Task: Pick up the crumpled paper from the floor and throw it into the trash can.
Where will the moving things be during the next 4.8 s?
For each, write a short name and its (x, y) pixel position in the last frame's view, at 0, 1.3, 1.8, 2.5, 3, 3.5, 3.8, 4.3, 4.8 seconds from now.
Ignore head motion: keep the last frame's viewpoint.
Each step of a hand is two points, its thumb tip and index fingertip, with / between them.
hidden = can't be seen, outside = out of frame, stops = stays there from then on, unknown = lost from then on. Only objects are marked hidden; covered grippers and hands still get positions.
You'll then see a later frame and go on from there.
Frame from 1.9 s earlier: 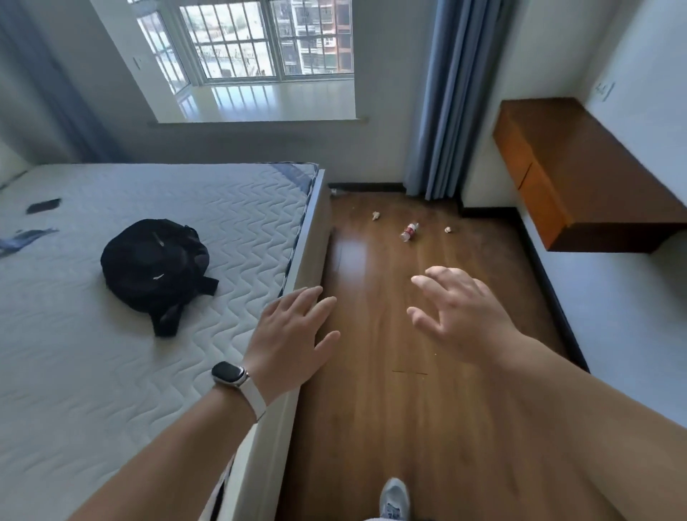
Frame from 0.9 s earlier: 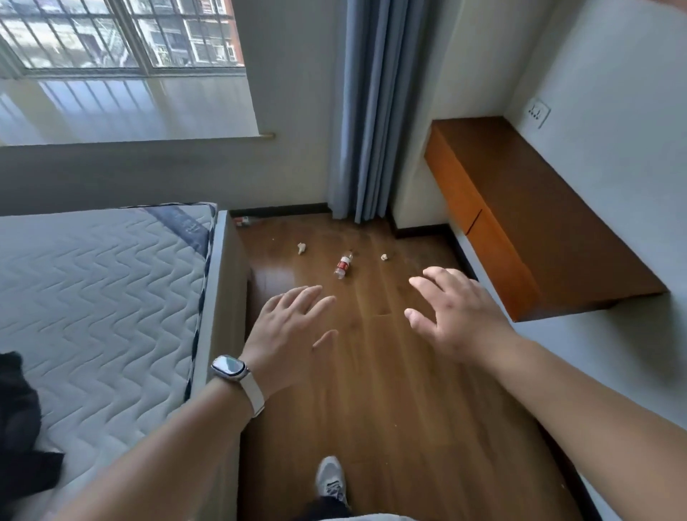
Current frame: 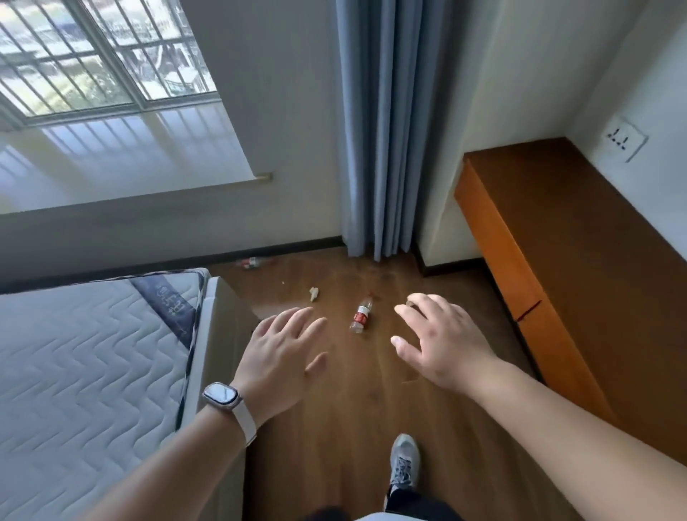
crumpled white paper: (313, 293) (313, 293) (313, 293) (322, 294) (334, 276) (360, 221) (375, 190) (399, 161) (417, 165)
small crumpled white paper: (410, 302) (410, 302) (410, 302) (400, 308) (385, 291) (407, 229) (429, 193) (447, 175) (462, 215)
left hand: (324, 356)/(321, 324) (331, 265)/(332, 256) (331, 295)/(330, 287) (323, 295)/(323, 292) (338, 278)/(336, 273) (363, 222)/(362, 216) (379, 190)/(378, 184) (402, 161)/(406, 154) (415, 171)/(426, 163)
right hand: (397, 338)/(405, 316) (372, 259)/(380, 258) (392, 300)/(398, 294) (399, 310)/(400, 307) (384, 292)/(384, 289) (404, 231)/(405, 227) (425, 195)/(428, 191) (439, 175)/(445, 170) (451, 211)/(460, 204)

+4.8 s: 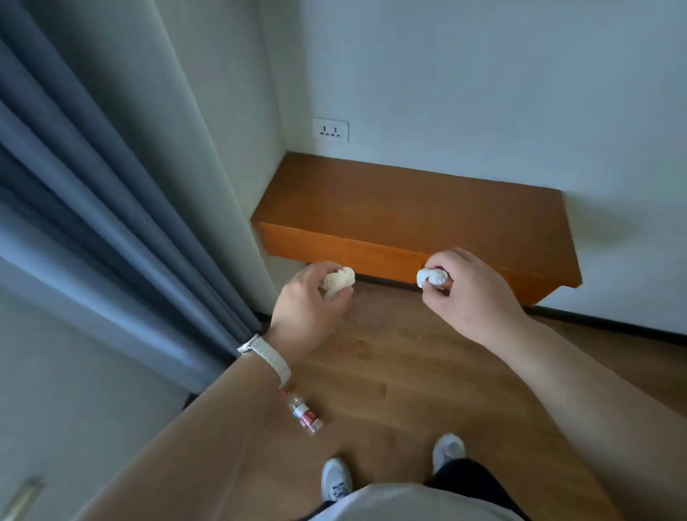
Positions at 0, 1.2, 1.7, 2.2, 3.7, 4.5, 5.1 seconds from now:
crumpled white paper: (338, 281) outside outside outside outside outside hidden
small crumpled white paper: (433, 278) outside outside outside hidden hidden hidden
left hand: (346, 288)/(343, 271) outside outside outside outside outside unknown
right hand: (429, 285)/(429, 274) outside outside outside outside unknown

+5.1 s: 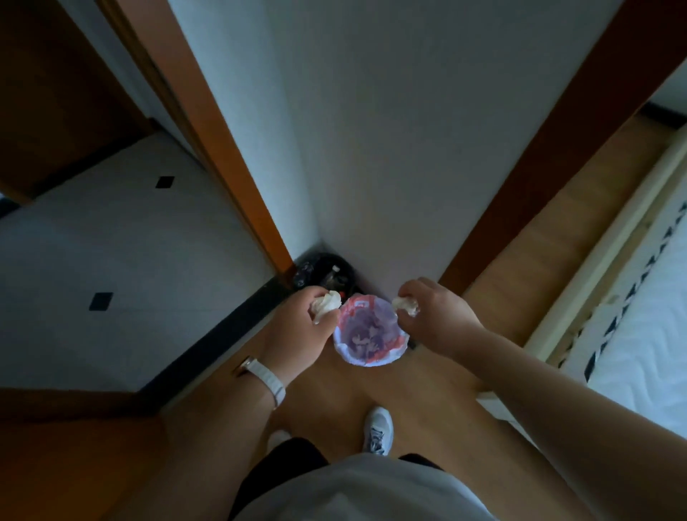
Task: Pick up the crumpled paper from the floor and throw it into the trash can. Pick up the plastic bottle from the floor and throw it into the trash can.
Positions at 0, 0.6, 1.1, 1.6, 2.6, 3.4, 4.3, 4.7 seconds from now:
crumpled white paper: (325, 304) (327, 281) (341, 308) (353, 331) hidden hidden hidden hidden
small crumpled white paper: (405, 306) (389, 304) (371, 332) hidden hidden hidden hidden hidden
left hand: (336, 312)/(332, 296) (333, 286)/(334, 278) (343, 313)/(344, 306) (348, 337)/(350, 329) (341, 279)/(354, 266) outside outside outside
right hand: (397, 311)/(399, 295) (383, 308)/(388, 297) (367, 332)/(372, 327) (367, 346)/(372, 342) (374, 299)/(392, 293) outside unknown

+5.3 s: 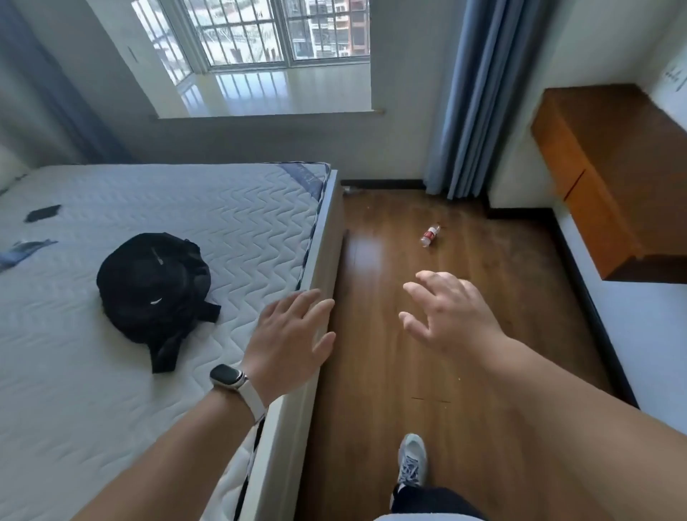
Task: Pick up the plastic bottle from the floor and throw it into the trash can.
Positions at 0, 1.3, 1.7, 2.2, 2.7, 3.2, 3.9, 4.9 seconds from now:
clear plastic bottle with red cap: (430, 235) (430, 235) (430, 235) (430, 235) (430, 235) (432, 235) (401, 203) (397, 191)
clear plastic bottle with red cap: (352, 191) (352, 191) (352, 191) (352, 191) (352, 191) (352, 191) (352, 191) (371, 186)
left hand: (330, 335)/(326, 306) (359, 126)/(360, 115) (382, 115)/(383, 111) (406, 103)/(406, 101) (404, 178)/(406, 174) (400, 208)/(402, 204) (373, 194)/(372, 189) (372, 189)/(369, 184)
right hand: (406, 317)/(415, 297) (405, 121)/(416, 122) (421, 115)/(429, 122) (436, 117)/(442, 121) (427, 191)/(433, 192) (426, 227)/(439, 224) (396, 199)/(405, 193) (392, 189)/(399, 181)

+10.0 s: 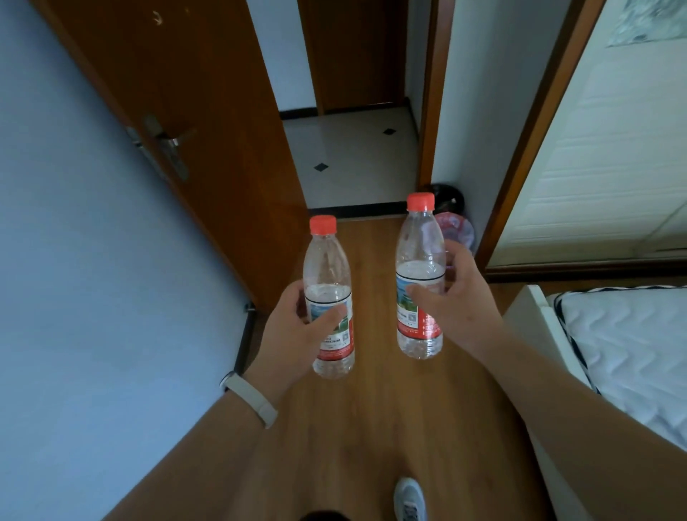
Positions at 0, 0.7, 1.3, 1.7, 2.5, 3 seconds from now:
clear plastic bottle with red cap: (421, 278) (416, 172) (394, 107) (402, 97) (456, 94) (452, 104)
clear plastic bottle with red cap: (328, 298) (342, 171) (329, 122) (353, 103) (412, 87) (426, 94)
left hand: (341, 305)/(324, 282) (350, 175)/(342, 165) (334, 122)/(331, 117) (357, 101)/(353, 101) (413, 89)/(412, 88) (427, 97)/(430, 94)
right hand: (406, 284)/(428, 244) (404, 172)/(428, 150) (385, 107)/(405, 92) (398, 99)/(412, 87) (450, 90)/(469, 89) (447, 100)/(466, 103)

